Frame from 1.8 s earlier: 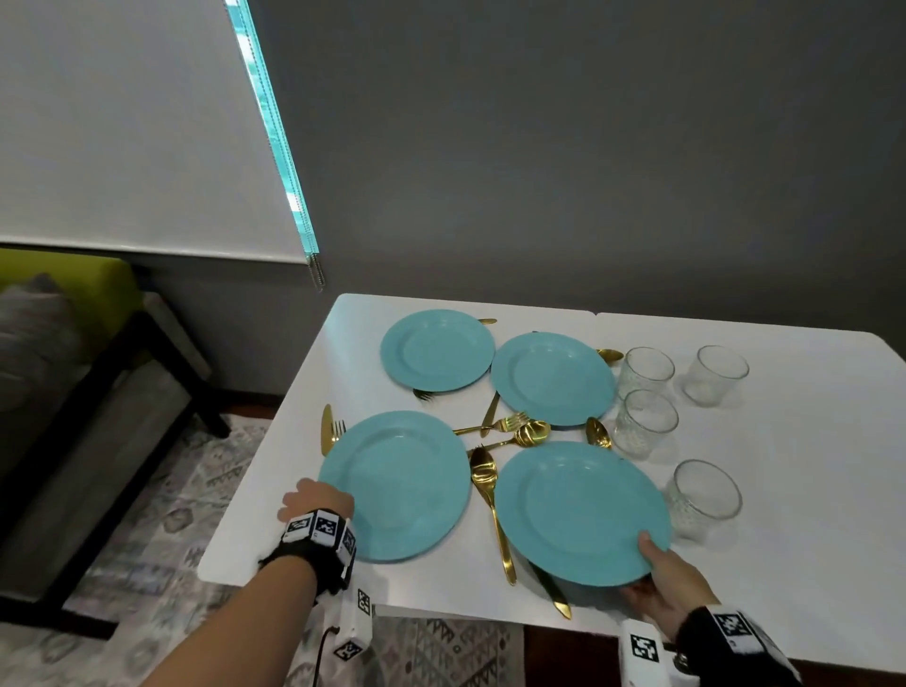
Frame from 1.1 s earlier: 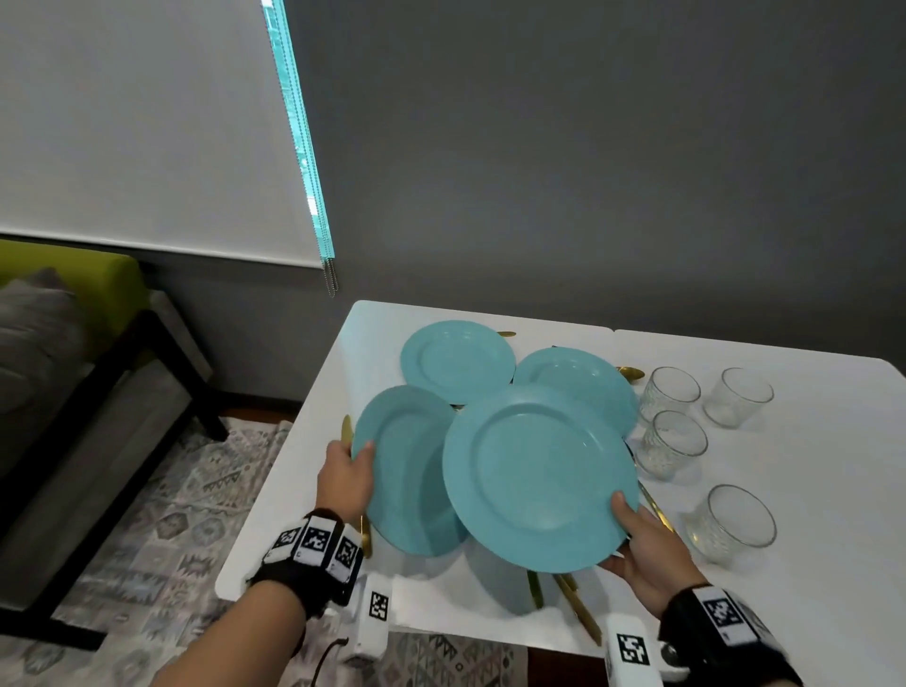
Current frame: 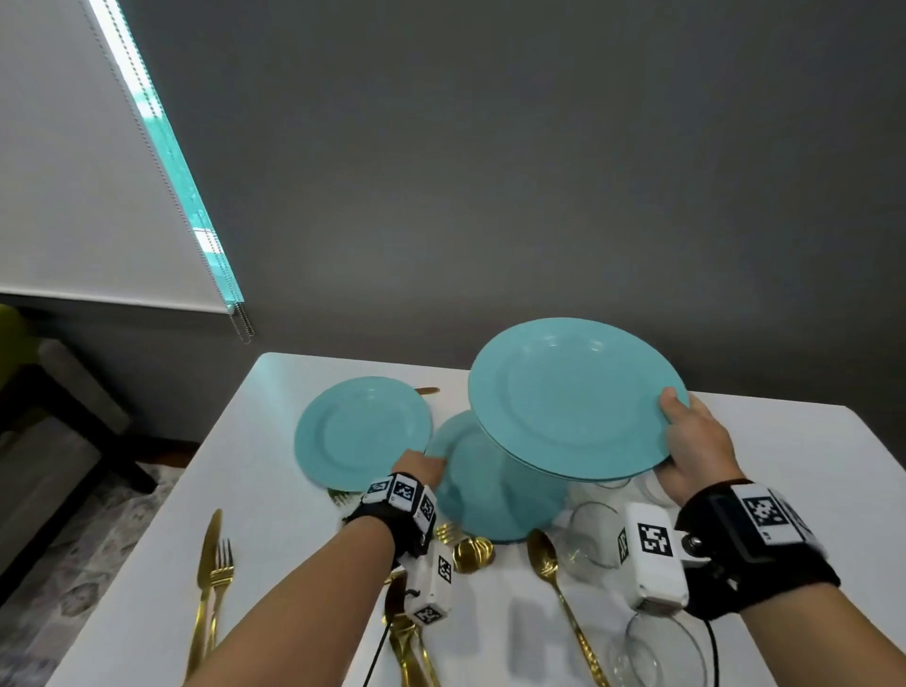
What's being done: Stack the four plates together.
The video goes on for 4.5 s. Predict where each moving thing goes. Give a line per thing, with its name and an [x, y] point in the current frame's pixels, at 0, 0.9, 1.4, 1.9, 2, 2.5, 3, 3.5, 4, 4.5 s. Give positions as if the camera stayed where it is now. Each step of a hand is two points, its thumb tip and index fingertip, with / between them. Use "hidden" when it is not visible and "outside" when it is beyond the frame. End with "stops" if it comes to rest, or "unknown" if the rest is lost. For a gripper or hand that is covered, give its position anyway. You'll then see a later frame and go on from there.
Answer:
turquoise plate: [578, 398] [567, 410] [513, 405] [485, 397] [489, 401] [521, 406] [487, 384] [471, 383] [389, 378] [264, 397]
turquoise plate: [497, 482] [491, 472] [413, 390] hidden hidden hidden hidden hidden hidden hidden
turquoise plate: [362, 433] [362, 433] [362, 433] [362, 433] [362, 433] [366, 433] [378, 377] [401, 442] hidden hidden
gold fork: [341, 497] [341, 497] [341, 497] [341, 497] [341, 497] [341, 497] [341, 497] [341, 497] [341, 497] [329, 479]
left hand: [437, 447]/[431, 462] [451, 455]/[442, 468] [391, 375]/[403, 381] [391, 369]/[415, 376] [375, 374]/[406, 388] [329, 445]/[310, 459] [340, 352]/[349, 358] [365, 362]/[386, 369] [314, 358]/[318, 367] [193, 404]/[192, 407]
right hand: [662, 388]/[654, 384] [646, 396]/[637, 393] [586, 388]/[580, 386] [559, 385]/[560, 374] [558, 386]/[559, 375] [594, 388]/[595, 377] [552, 367]/[552, 359] [543, 364]/[544, 356] [466, 336]/[448, 335] [316, 458]/[336, 458]

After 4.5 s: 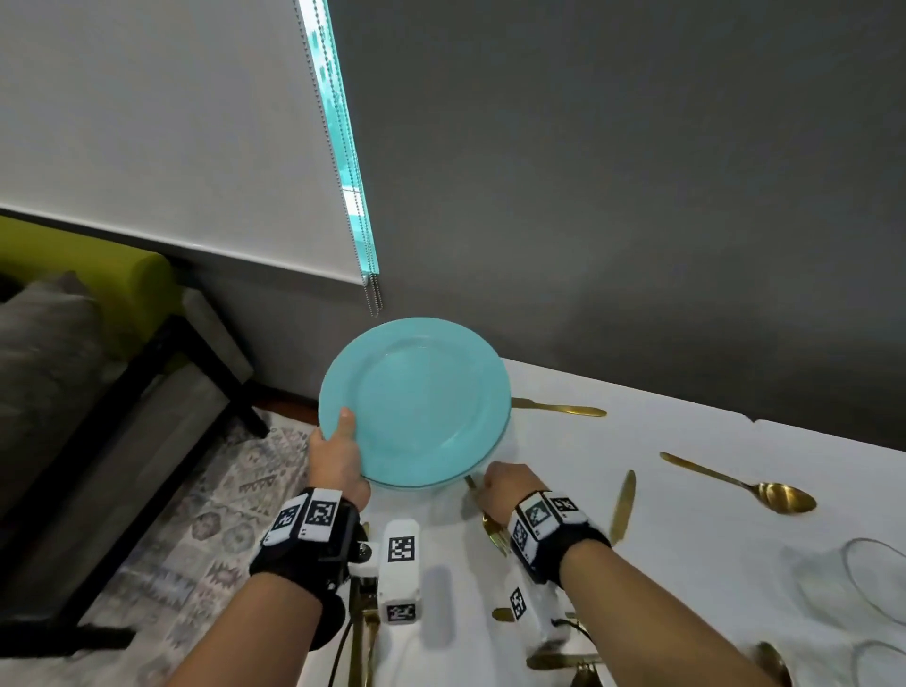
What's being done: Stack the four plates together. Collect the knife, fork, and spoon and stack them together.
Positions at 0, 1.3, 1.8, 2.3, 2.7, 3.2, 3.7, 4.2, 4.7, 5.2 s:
turquoise plate: [415, 401] [434, 453] stops
gold fork: [486, 513] [577, 481] [561, 554] [543, 603] [515, 640] outside [512, 655] [313, 609] [331, 581] [453, 576]
gold fork: [372, 635] [372, 635] [372, 635] [372, 635] [372, 635] [372, 635] [372, 635] outside [389, 684] [472, 633]
gold spoon: outside outside outside outside outside [583, 686] [513, 640] [335, 590] [356, 564] [473, 553]
left hand: [350, 408]/[344, 406] [387, 477]/[351, 487] [554, 544]/[557, 509] [533, 646]/[539, 646] [515, 676]/[522, 677] outside outside [318, 634]/[337, 644] [338, 610]/[351, 624] [457, 611]/[477, 627]
right hand: [474, 487]/[491, 485] [571, 476]/[580, 498] [566, 560]/[572, 557] outside outside outside outside [355, 682]/[383, 686] [405, 655]/outside [469, 613]/[468, 635]

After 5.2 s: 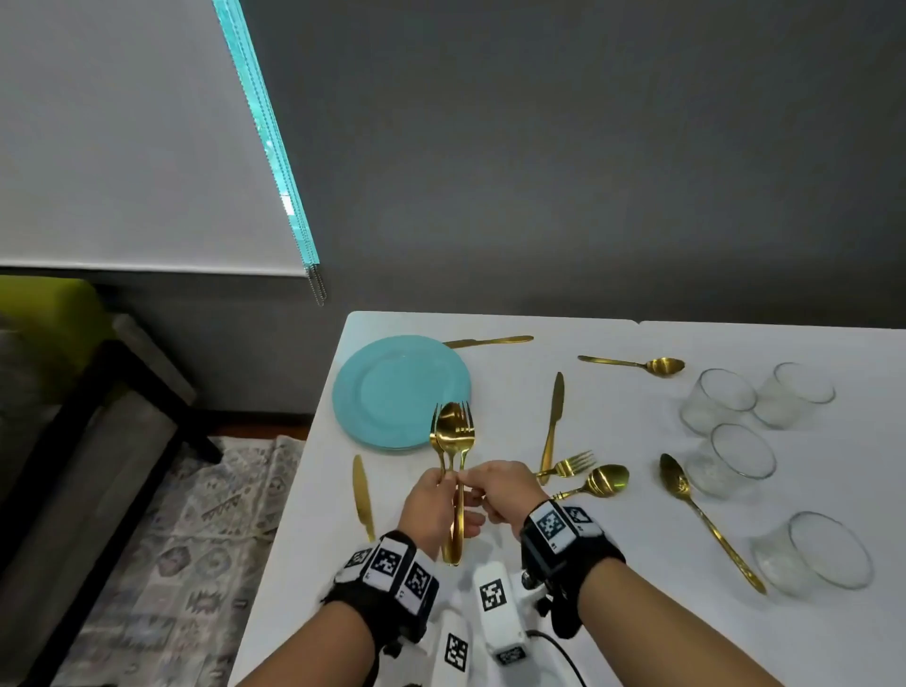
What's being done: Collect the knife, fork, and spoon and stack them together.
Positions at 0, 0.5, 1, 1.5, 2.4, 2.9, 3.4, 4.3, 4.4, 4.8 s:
gold fork: [463, 467] [498, 436] [502, 446] hidden hidden hidden hidden hidden hidden hidden
gold fork: [585, 547] [580, 536] [601, 541] [524, 458] [498, 439] [488, 426] hidden hidden hidden hidden
gold fork: [552, 470] [552, 470] [552, 470] [552, 470] [552, 470] [552, 470] [552, 470] [540, 478] [541, 485] [543, 451]
gold spoon: [452, 446] [473, 447] [477, 453] [500, 441] [479, 441] [469, 431] hidden hidden hidden hidden
gold spoon: [583, 489] [583, 489] [583, 489] [577, 492] [567, 498] [543, 458] [488, 456] [445, 442] [450, 440] [485, 421]
left hand: [449, 472]/[466, 480] [487, 460]/[502, 470] [497, 475]/[508, 482] [513, 455]/[534, 471] [492, 461]/[499, 476] [487, 449]/[494, 460] [480, 447]/[496, 469] [449, 455]/[461, 466] [454, 452]/[466, 463] [494, 436]/[501, 448]
right hand: [458, 471]/[461, 485] [571, 518]/[585, 524] [600, 538]/[611, 545] [514, 461]/[524, 475] [563, 491]/[574, 491] [538, 448]/[550, 467] [486, 462]/[499, 475] [523, 482]/[529, 479] [525, 492]/[530, 497] [528, 452]/[540, 468]

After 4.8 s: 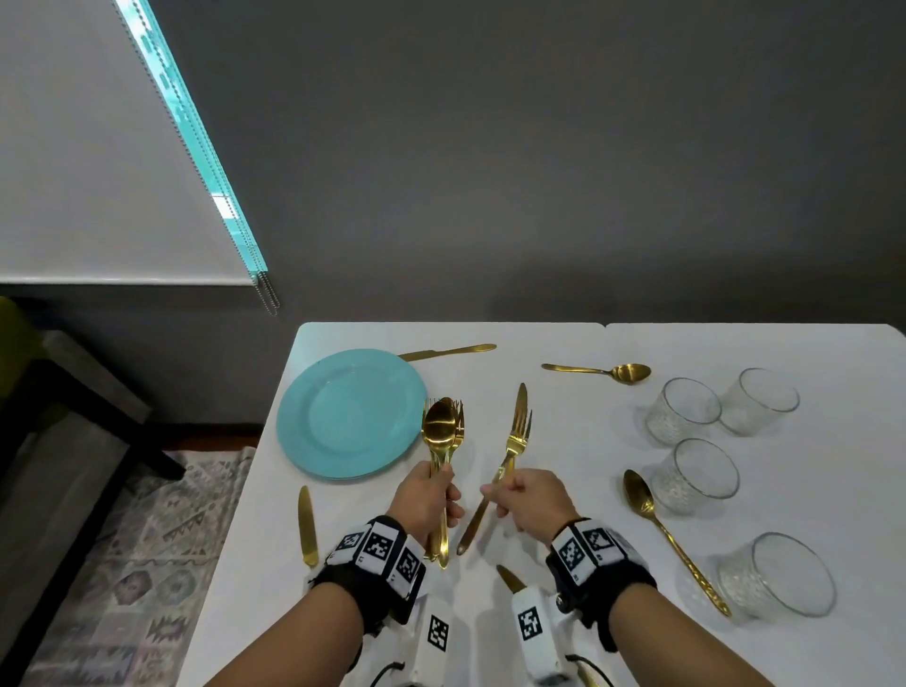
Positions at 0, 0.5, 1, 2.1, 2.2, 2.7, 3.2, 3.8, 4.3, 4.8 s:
gold fork: [497, 482] [512, 443] hidden hidden hidden hidden hidden hidden hidden hidden
gold spoon: [672, 540] [672, 540] [661, 523] [557, 459] [541, 455] [495, 403] [478, 387] [471, 400] hidden hidden
gold spoon: [600, 371] [600, 371] [600, 371] [600, 371] [600, 371] [600, 371] [598, 366] [516, 400] [457, 445] [458, 420]
left hand: [447, 464]/[453, 478] [492, 467]/[497, 483] [514, 474]/[517, 492] [528, 446]/[532, 463] [528, 436]/[535, 459] [503, 414]/[509, 429] [478, 401]/[487, 414] [475, 409]/[483, 425] [462, 446]/[469, 466] [456, 444]/[441, 443]
right hand: [482, 482]/[494, 500] [484, 493]/[501, 498] [665, 530]/[666, 531] [554, 463]/[554, 468] [540, 459]/[541, 464] [543, 409]/[550, 415] [593, 368]/[597, 366] [508, 396]/[523, 403] [465, 464]/[470, 467] [530, 464]/[536, 468]

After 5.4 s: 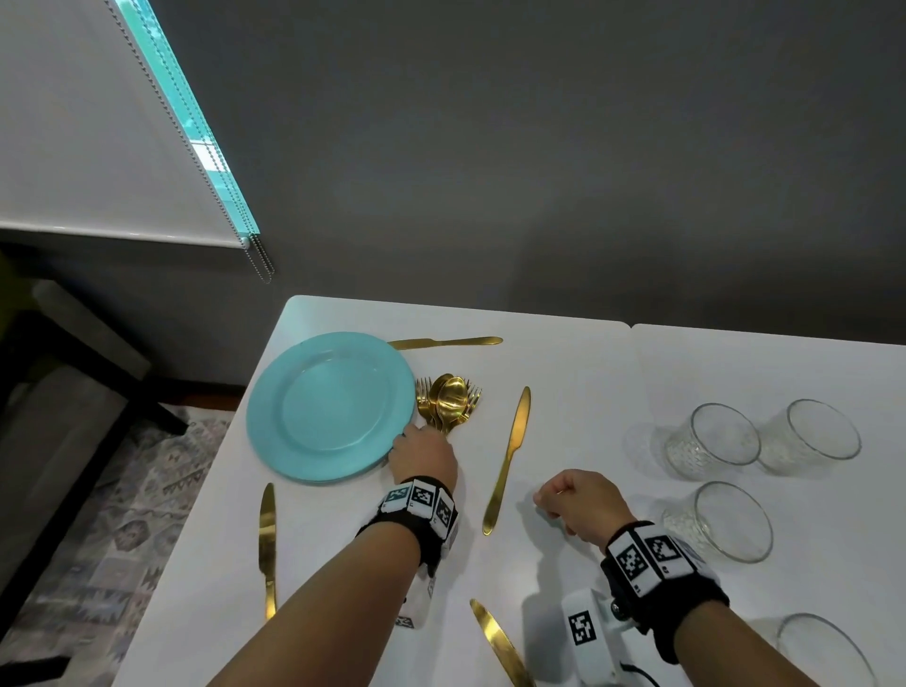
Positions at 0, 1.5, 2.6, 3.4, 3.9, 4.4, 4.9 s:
gold spoon: [447, 407] [443, 425] stops
gold knife: [268, 551] [274, 547] [357, 497] [435, 414] [435, 403] [449, 384] hidden
gold knife: [503, 646] [543, 671] [421, 498] [444, 389] [441, 384] [457, 381] hidden
gold knife: [508, 459] [508, 459] [508, 459] [508, 459] [506, 449] [462, 380] [399, 325]
left hand: [440, 439]/[423, 434] [280, 615]/[254, 594] [341, 552]/[344, 533] [430, 433]/[445, 446] [432, 417]/[447, 425] [453, 399]/[464, 411] [407, 374]/[418, 388]
right hand: [537, 494]/[544, 502] outside [391, 558]/[388, 566] [508, 458]/[530, 482] [505, 460]/[518, 468] [475, 405]/[476, 419] [483, 346]/[479, 340]

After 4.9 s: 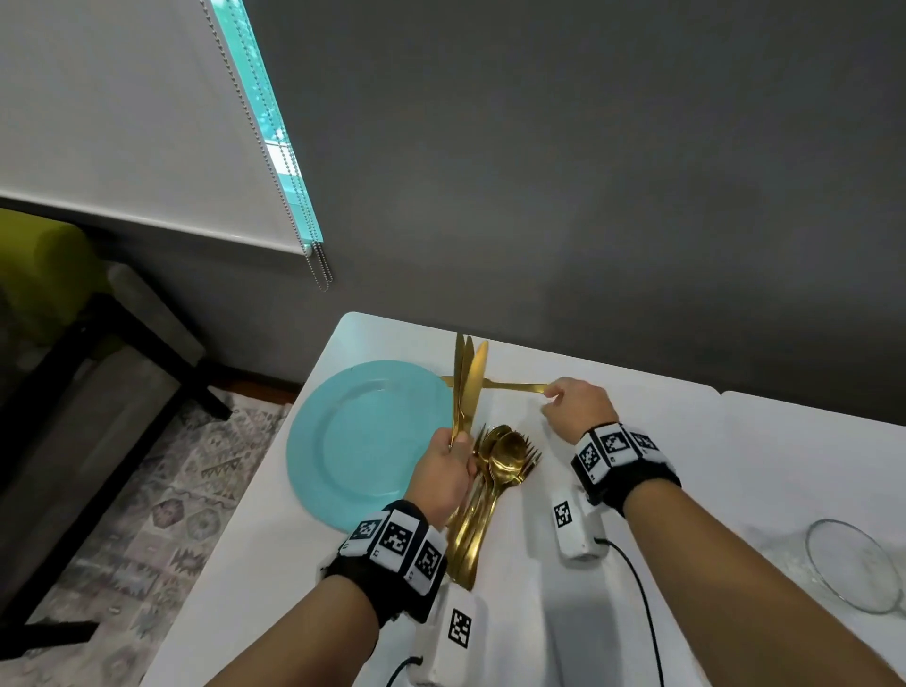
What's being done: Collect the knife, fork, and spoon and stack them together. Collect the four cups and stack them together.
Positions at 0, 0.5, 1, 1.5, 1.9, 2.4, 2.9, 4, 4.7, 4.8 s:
gold knife: [471, 397] [429, 394] hidden hidden hidden hidden hidden hidden hidden hidden
gold knife: [505, 385] [502, 394] [570, 452] [554, 538] [547, 515] [543, 501] [541, 521] stops
clear glass cup: [834, 685] [834, 685] [834, 685] [834, 685] [834, 685] [834, 685] [834, 685] [834, 685] [809, 680] [770, 667]
left hand: [463, 427]/[474, 447] [431, 418]/[446, 429] [506, 461]/[519, 466] [544, 546]/[534, 533] [530, 543]/[524, 536] [510, 528]/[505, 521] [509, 529]/[502, 510] outside/[750, 619] outside/[770, 635] outside/[740, 623]
right hand: [549, 401]/[544, 391] [533, 393]/[533, 397] [575, 481]/[571, 487] [555, 569]/[551, 581] [551, 575]/[539, 585] [534, 557]/[536, 566] [565, 570]/[564, 577] outside outside outside

